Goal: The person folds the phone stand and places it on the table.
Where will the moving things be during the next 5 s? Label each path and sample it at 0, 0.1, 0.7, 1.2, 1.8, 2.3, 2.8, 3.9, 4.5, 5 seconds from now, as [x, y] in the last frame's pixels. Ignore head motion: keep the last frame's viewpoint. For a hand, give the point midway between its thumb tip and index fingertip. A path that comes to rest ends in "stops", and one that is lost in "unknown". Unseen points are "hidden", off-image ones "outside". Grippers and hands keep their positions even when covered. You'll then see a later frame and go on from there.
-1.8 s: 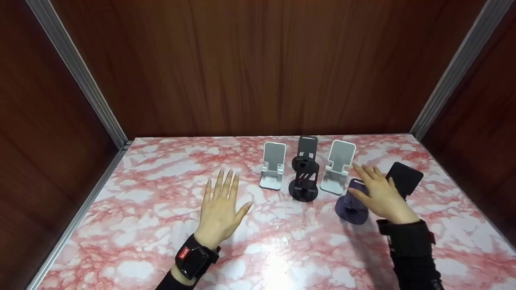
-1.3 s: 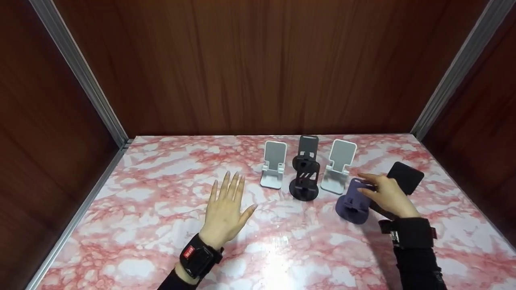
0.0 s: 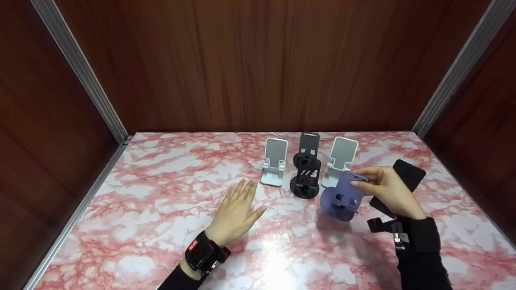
purple phone stand: [343, 197] [337, 197] [301, 204] [283, 209] [282, 202] [283, 204] [284, 203] [288, 210] [288, 204] [283, 206]
left hand: [264, 192] [266, 193] [275, 196] [276, 203] [271, 199] [273, 199] [273, 196] [278, 198] [279, 198] [282, 201]
right hand: [352, 177] [347, 178] [313, 189] [295, 196] [298, 195] [302, 199] [301, 202] [299, 208] [297, 198] [293, 200]

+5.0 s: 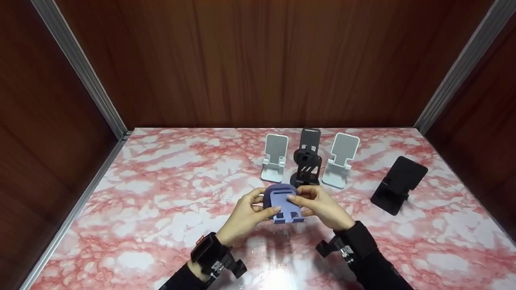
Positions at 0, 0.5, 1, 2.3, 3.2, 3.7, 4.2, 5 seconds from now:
purple phone stand: [283, 203] [283, 206] [282, 207] [281, 206] [232, 188] [213, 190] [208, 191] [208, 192]
left hand: [282, 198] [281, 199] [281, 200] [280, 199] [230, 181] [212, 181] [201, 186] [202, 178]
right hand: [293, 197] [293, 200] [293, 202] [289, 201] [302, 175] [307, 173] [312, 171] [315, 170]

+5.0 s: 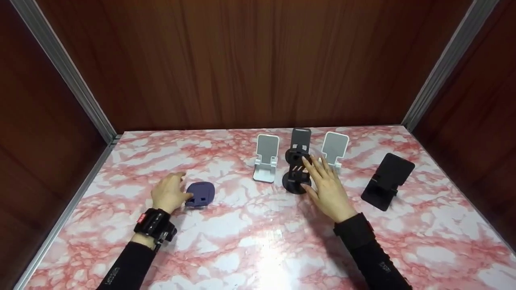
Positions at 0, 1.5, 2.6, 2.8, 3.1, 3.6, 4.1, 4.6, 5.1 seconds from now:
black slotted round-base phone stand: [297, 176] [297, 174] [287, 172] [283, 172] [278, 174] [273, 178] stops
left hand: [194, 180] [265, 177] [268, 173] [268, 174] [271, 180] [267, 176] [265, 174] stops
right hand: [306, 169] [311, 165] [301, 162] [297, 163] [292, 165] [292, 171] [292, 172] [291, 175] [291, 177]

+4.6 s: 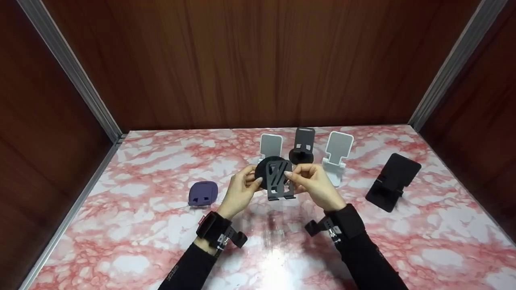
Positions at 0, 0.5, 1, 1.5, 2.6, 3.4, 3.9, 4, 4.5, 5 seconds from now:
black slotted round-base phone stand: [276, 177] [276, 178] [277, 179] [278, 176] [278, 182] [278, 185] stops
left hand: [268, 173] [269, 172] [270, 171] [271, 172] [278, 177] [277, 181] stops

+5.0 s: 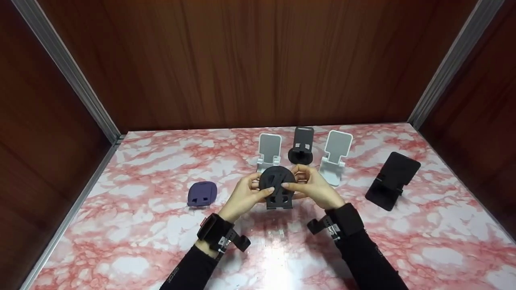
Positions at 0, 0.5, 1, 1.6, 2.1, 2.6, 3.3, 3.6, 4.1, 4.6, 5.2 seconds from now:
black slotted round-base phone stand: [277, 187] [275, 186] [268, 192] [244, 194] [236, 192] [233, 194] [232, 196] [242, 196] stops
left hand: [277, 181] [274, 174] [248, 165] unknown
right hand: [289, 180] [289, 179] [281, 183] [260, 186] [249, 184] [249, 186] [249, 183] [249, 181] [252, 183] [274, 177] [296, 175]

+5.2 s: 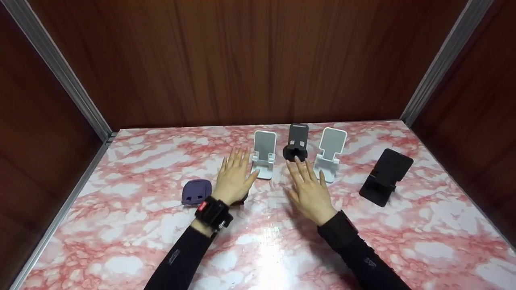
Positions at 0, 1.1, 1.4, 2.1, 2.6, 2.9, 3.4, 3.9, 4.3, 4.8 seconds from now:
white phone stand with gray pad: [263, 155] [263, 156] [261, 161] [265, 160] [273, 161] [277, 163] [284, 169] [280, 168] [277, 169] [275, 170]
left hand: [257, 157] [262, 143] [257, 149] [260, 149] [268, 148] [272, 149] [278, 153] [275, 146] [279, 151] [278, 152]
right hand: [291, 173] [296, 171] [295, 172] [294, 173] [296, 174] [295, 173] [292, 180] [289, 184] [286, 184] [284, 186]

